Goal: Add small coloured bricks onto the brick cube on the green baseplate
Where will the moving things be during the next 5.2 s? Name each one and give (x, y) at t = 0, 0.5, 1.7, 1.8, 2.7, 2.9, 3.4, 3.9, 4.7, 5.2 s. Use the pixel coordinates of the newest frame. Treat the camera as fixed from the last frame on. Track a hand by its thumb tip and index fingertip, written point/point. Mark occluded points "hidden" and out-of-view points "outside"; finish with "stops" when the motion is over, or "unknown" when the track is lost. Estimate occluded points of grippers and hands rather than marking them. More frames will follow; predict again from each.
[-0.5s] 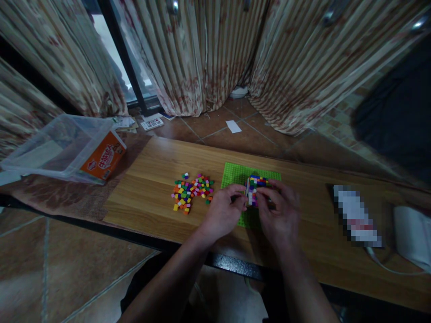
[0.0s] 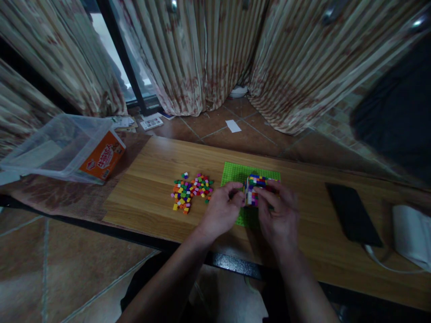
small green brick: hidden (229, 191) (251, 190) (251, 192) (260, 182) (265, 184) (251, 188) hidden hidden hidden
small yellow brick: hidden (229, 195) (248, 195) (247, 195) (243, 192) (239, 191) (242, 192) stops
left hand: (243, 193)/(247, 188) (225, 173)/(237, 180) (249, 197)/(252, 189) (251, 199)/(252, 192) (244, 195)/(245, 195) (238, 193)/(242, 194) (242, 196)/(245, 195) (244, 197)/(248, 195) (248, 197)/(253, 197) (246, 196)/(252, 197)
right hand: (261, 196)/(253, 190) (261, 197)/(253, 190) (251, 197)/(252, 193) (252, 196)/(252, 192) (261, 194)/(259, 189) (266, 190)/(264, 187) (254, 191)/(253, 189) (255, 191)/(254, 190) (260, 195)/(250, 191) (261, 196)/(254, 189)

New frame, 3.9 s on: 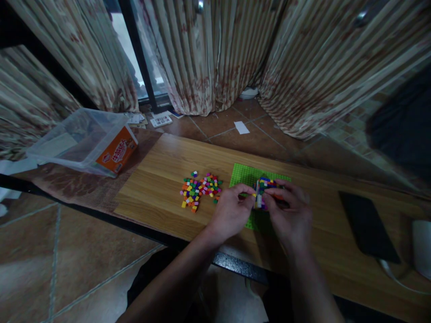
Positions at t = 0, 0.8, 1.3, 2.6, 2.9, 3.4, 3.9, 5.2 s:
small yellow brick: (254, 195) (258, 196) (256, 194) (263, 195) (261, 195) hidden hidden hidden
right hand: (266, 194)/(265, 193) (271, 198)/(261, 193) (272, 199)/(265, 192) (267, 198)/(264, 196) (265, 198)/(264, 196) (267, 200)/(264, 196) (267, 201)/(260, 195) (272, 204)/(262, 193)

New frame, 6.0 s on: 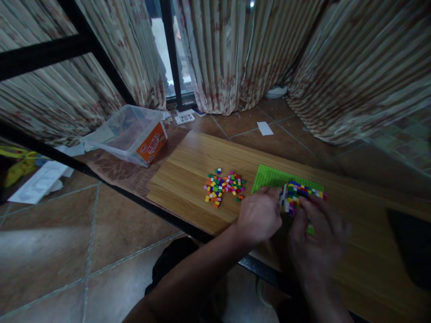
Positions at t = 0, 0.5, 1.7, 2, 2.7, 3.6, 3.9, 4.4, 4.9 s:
small orange brick: hidden hidden (301, 199) (295, 202) (302, 198) (292, 200) hidden hidden hidden
left hand: (274, 203)/(282, 191) (240, 166)/(243, 162) (267, 187)/(272, 184) (274, 196)/(279, 194) (276, 200)/(283, 200) (276, 201)/(283, 200) (275, 198)/(281, 197) (234, 158)/(235, 155) (229, 156)/(229, 154)
right hand: (299, 213)/(295, 201) (247, 203)/(243, 195) (306, 207)/(302, 202) (302, 206)/(295, 202) (305, 206)/(300, 201) (304, 209)/(293, 202) (311, 211)/(303, 202) (252, 215)/(243, 210) (238, 203)/(238, 197)

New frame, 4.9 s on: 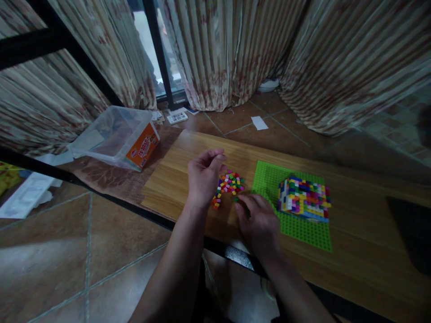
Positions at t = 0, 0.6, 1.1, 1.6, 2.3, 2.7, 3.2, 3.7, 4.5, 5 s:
pile of small coloured bricks: (227, 186) (227, 186) (227, 186) (227, 186) (227, 186) (227, 186) (227, 186) (227, 186) (233, 191) (236, 198)
left hand: (226, 155)/(226, 153) (229, 155)/(228, 153) (241, 156)/(236, 155) (247, 158)/(242, 157) (244, 160)/(242, 158) (245, 161)/(243, 158) (244, 158)/(239, 157) (216, 161)/(217, 159) (242, 171)/(248, 175) (243, 170)/(249, 172)
right hand: (239, 203)/(238, 197) (244, 206)/(237, 204) (310, 205)/(306, 198) (303, 203)/(300, 197) (312, 206)/(302, 200) (310, 207)/(300, 201) (319, 205)/(311, 197) (264, 209)/(256, 200) (248, 195)/(239, 174) (250, 197)/(239, 185)

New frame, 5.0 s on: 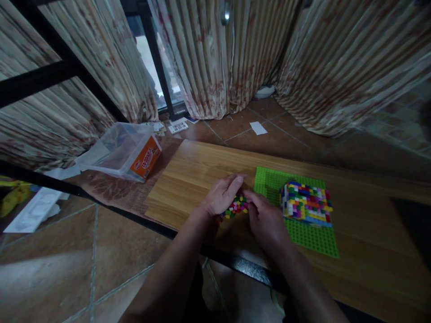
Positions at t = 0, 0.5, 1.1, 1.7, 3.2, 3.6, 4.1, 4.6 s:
left hand: (241, 177)/(249, 178) (229, 167)/(235, 170) (238, 172)/(236, 170) (254, 180)/(247, 176) (265, 192)/(265, 186) stops
right hand: (251, 203)/(240, 191) (249, 209)/(247, 209) (244, 210)/(239, 212) (246, 204)/(241, 206) (311, 203)/(302, 200) (309, 205)/(301, 205) (307, 203)/(299, 206) (302, 202)/(298, 205)

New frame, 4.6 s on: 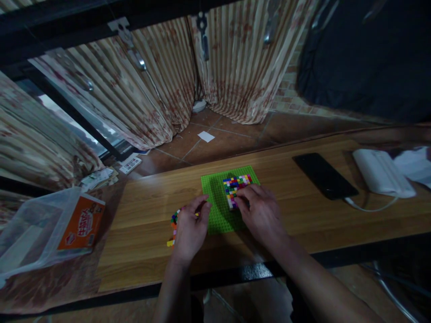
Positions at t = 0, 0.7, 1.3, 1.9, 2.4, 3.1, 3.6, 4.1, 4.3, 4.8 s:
small yellow brick: (197, 214) (197, 215) (238, 200) (238, 196) (238, 197) hidden hidden hidden hidden hidden
left hand: (209, 204)/(211, 198) (209, 204)/(211, 198) (212, 205)/(214, 198) (219, 207)/(222, 198) (224, 208)/(229, 201) (229, 211)/(233, 202) (227, 211)/(233, 202) (227, 211)/(234, 204) (215, 208)/(219, 197) (181, 201)/(185, 193)
right hand: (237, 196)/(236, 199) (240, 197)/(235, 198) (239, 200)/(237, 199) (242, 196)/(237, 196) (241, 196)/(238, 195) (243, 194)/(243, 191) (239, 189)/(247, 184) (238, 191)/(244, 187) (243, 188)/(247, 183) (209, 223)/(201, 220)

